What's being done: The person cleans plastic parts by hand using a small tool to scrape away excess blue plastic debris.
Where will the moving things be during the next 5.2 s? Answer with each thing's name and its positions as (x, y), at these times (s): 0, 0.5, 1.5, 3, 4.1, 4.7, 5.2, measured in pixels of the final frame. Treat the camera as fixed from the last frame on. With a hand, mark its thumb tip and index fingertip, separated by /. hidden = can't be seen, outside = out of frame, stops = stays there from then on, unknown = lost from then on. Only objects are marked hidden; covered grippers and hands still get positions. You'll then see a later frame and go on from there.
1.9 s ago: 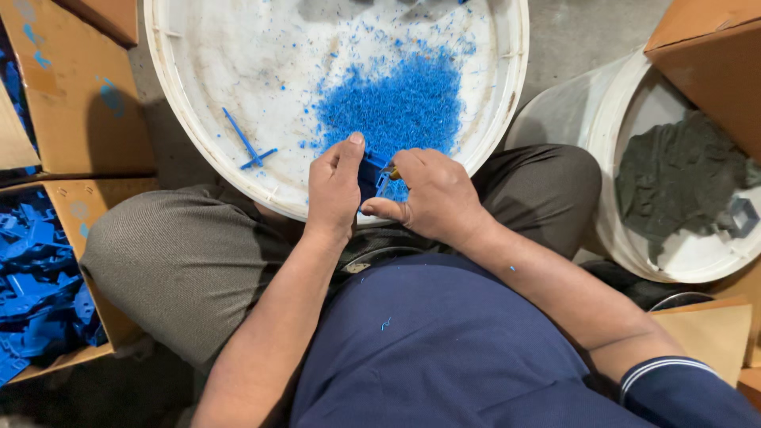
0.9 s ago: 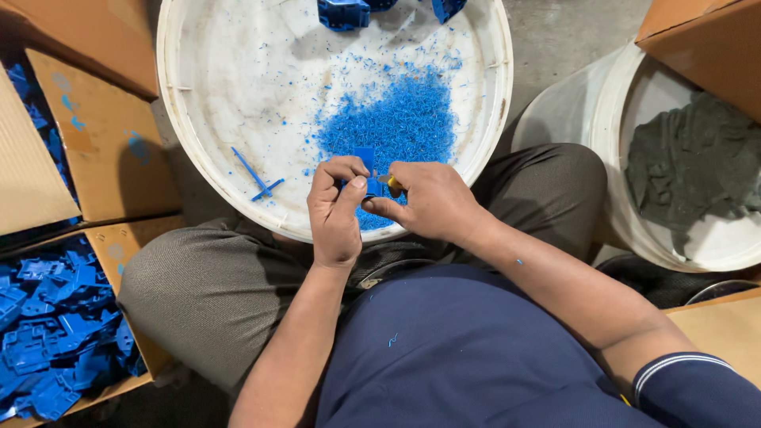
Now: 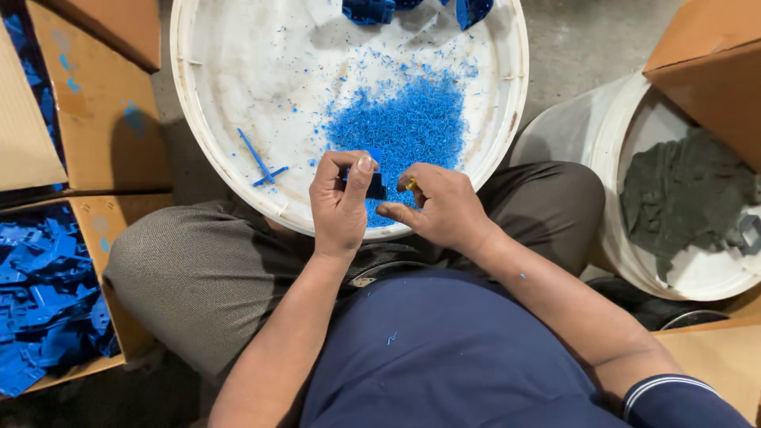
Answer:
blue molded plastic part: (373, 181) (371, 195) (369, 199) (369, 196) (381, 175) (353, 196) (353, 198)
yellow utility knife: (409, 185) (393, 190) (390, 196) (394, 206) (406, 166) (376, 193) (372, 197)
left hand: (363, 163)/(365, 169) (366, 160)/(362, 183) (364, 157)/(360, 181) (360, 152)/(358, 179) (378, 148)/(377, 162) (341, 152)/(346, 179) (345, 155)/(345, 183)
right hand: (381, 215)/(407, 191) (373, 235)/(400, 193) (369, 231)/(397, 200) (370, 230)/(398, 211) (398, 191)/(391, 174) (370, 195)/(368, 187) (365, 202)/(368, 194)

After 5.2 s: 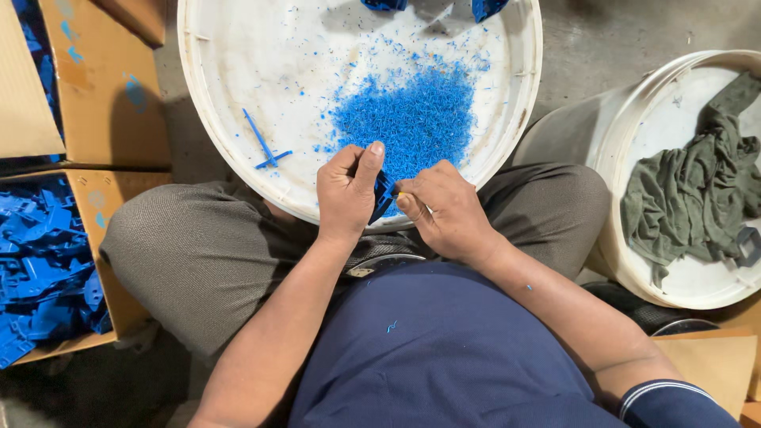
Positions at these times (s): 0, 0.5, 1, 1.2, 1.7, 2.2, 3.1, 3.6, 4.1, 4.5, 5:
blue molded plastic part: (382, 194) (384, 195) (380, 191) (381, 185) (380, 186) (380, 186) (384, 186) (381, 187) (380, 177) stops
yellow utility knife: (403, 195) (403, 198) (422, 169) (425, 175) (408, 192) (408, 193) (407, 193) (402, 221) (404, 193) stops
left hand: (378, 148)/(374, 177) (380, 150)/(374, 180) (367, 143)/(376, 167) (374, 143)/(375, 159) (371, 141)/(371, 165) (370, 144)/(373, 164) (371, 143)/(371, 168) (372, 145)/(369, 168) (355, 141)/(355, 164) (351, 147)/(352, 164) (353, 152)/(354, 163)
right hand: (396, 200)/(399, 191) (394, 202)/(398, 190) (422, 174)/(411, 166) (420, 185)/(412, 165) (381, 218)/(407, 196) (382, 215)/(409, 194) (382, 215)/(408, 191) (377, 233)/(410, 230) (379, 204)/(408, 209) stops

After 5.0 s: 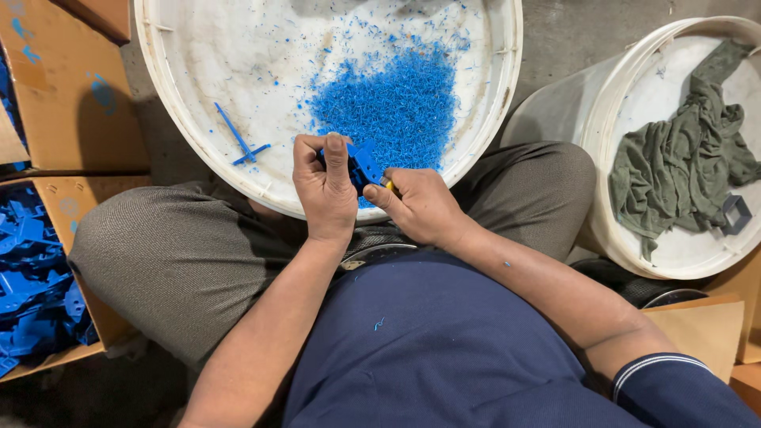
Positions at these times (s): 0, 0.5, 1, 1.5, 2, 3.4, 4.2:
blue molded plastic part: (361, 165) (362, 177) (363, 184) (367, 183) (370, 190) (414, 174) (389, 125)
yellow utility knife: (389, 185) (394, 165) (394, 177) (394, 190) (388, 196) (447, 188) (427, 123)
left hand: (333, 143)/(336, 154) (339, 135)/(342, 160) (349, 138)/(349, 161) (361, 138)/(356, 161) (374, 144)/(366, 165) (401, 138)/(396, 155) (368, 79)/(371, 100)
right hand: (366, 193)/(393, 201) (401, 160)/(402, 162) (382, 172)/(392, 170) (392, 189)/(413, 177) (382, 194)/(404, 182) (427, 200)/(431, 161) (405, 154)/(414, 97)

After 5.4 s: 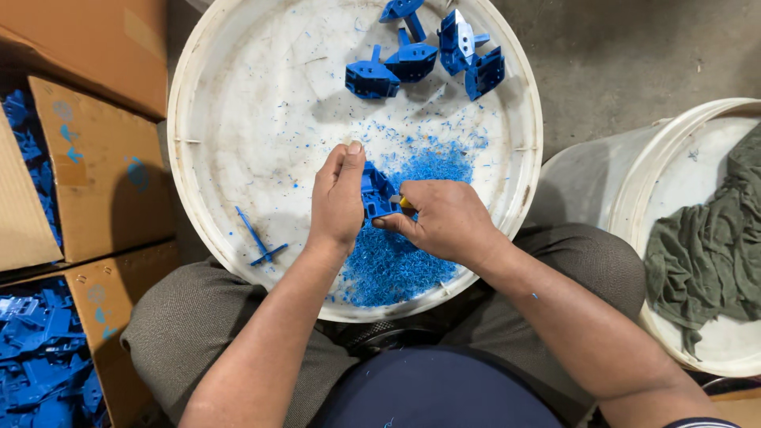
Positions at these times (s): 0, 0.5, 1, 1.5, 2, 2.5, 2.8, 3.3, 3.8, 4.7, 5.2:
blue molded plastic part: (377, 195) (366, 178) (368, 181) (385, 193) (354, 170) (353, 188) (357, 187) (361, 191) (365, 185) (357, 183) (368, 170)
yellow utility knife: (405, 203) (406, 207) (408, 193) (412, 181) (404, 180) (380, 198) (375, 200) (371, 220) (378, 208) (398, 200) (398, 174)
left hand: (353, 146)/(362, 174) (337, 142)/(351, 155) (333, 143)/(354, 155) (364, 169)/(375, 153) (327, 145)/(339, 162) (337, 162)/(333, 170) (337, 163)/(337, 171) (343, 163)/(341, 175) (344, 161)/(344, 171) (342, 159)/(338, 165) (351, 155)/(350, 144)
right hand: (375, 225)/(417, 214) (380, 232)/(412, 222) (379, 217)/(397, 193) (390, 196)/(406, 199) (399, 196)/(384, 180) (395, 213)/(391, 207) (385, 212)/(385, 204) (377, 229)/(371, 226) (391, 227)/(375, 205) (401, 212)/(415, 218) (406, 184)/(392, 188)

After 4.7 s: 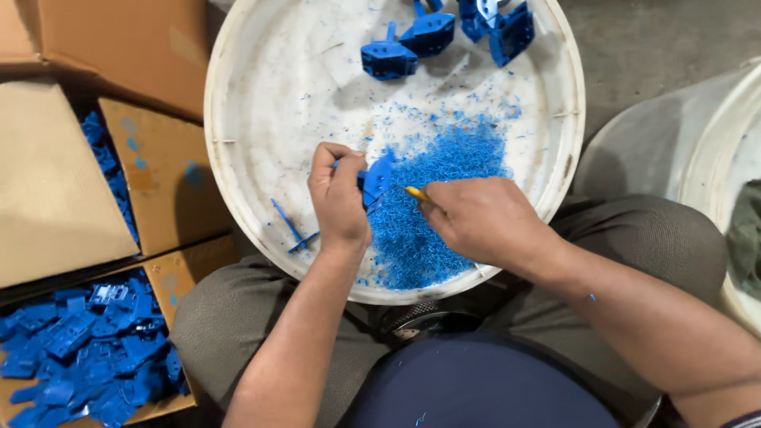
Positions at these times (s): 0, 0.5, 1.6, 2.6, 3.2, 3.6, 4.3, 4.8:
blue molded plastic part: (376, 180) (381, 168) (375, 172) (377, 173) (374, 185) (389, 182) (384, 199) (385, 195)
yellow utility knife: (417, 194) (414, 167) (398, 189) (398, 184) (432, 153) (435, 179) (407, 205) (406, 203)
left hand: (359, 156)/(355, 163) (362, 155)/(360, 143) (357, 153)/(355, 165) (359, 152)/(358, 168) (357, 154)/(360, 157) (419, 199)/(392, 151) (413, 235)/(400, 182) (422, 226)/(402, 182)
right hand: (421, 207)/(438, 210) (423, 178)/(410, 182) (409, 204)/(404, 196) (407, 198)/(409, 190) (416, 168)/(412, 169) (423, 169)/(422, 190) (414, 214)/(425, 200) (419, 208)/(419, 195)

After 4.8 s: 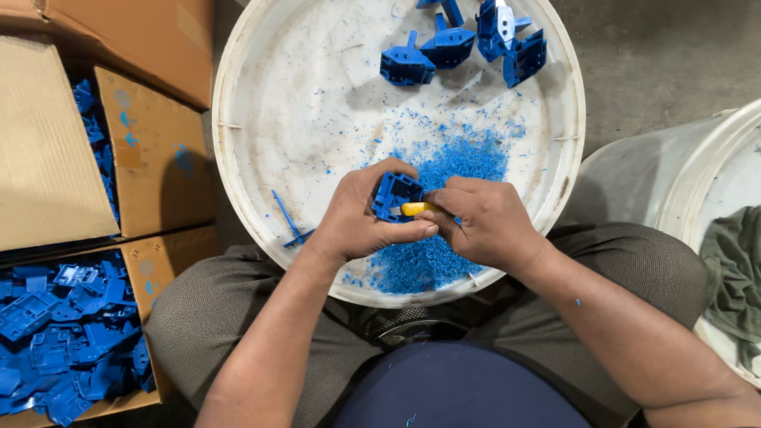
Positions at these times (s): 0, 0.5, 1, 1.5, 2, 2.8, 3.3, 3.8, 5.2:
yellow utility knife: (415, 208) (416, 201) (419, 192) (424, 196) (424, 197) (429, 188) (426, 194) stops
left hand: (431, 231)/(414, 186) (436, 219)/(413, 183) (451, 218)/(410, 180) (432, 219)/(407, 173) (435, 223)/(413, 177) (429, 210)/(403, 171) (421, 211)/(409, 172) (423, 214)/(411, 178) (450, 213)/(412, 176)
right hand: (428, 214)/(428, 202) (431, 212)/(425, 197) (430, 204)/(424, 191) (431, 207)/(431, 194) (430, 208)/(433, 193) (438, 192)/(439, 198) (433, 196)/(442, 204) (431, 201)/(435, 203) (436, 191)/(447, 205)

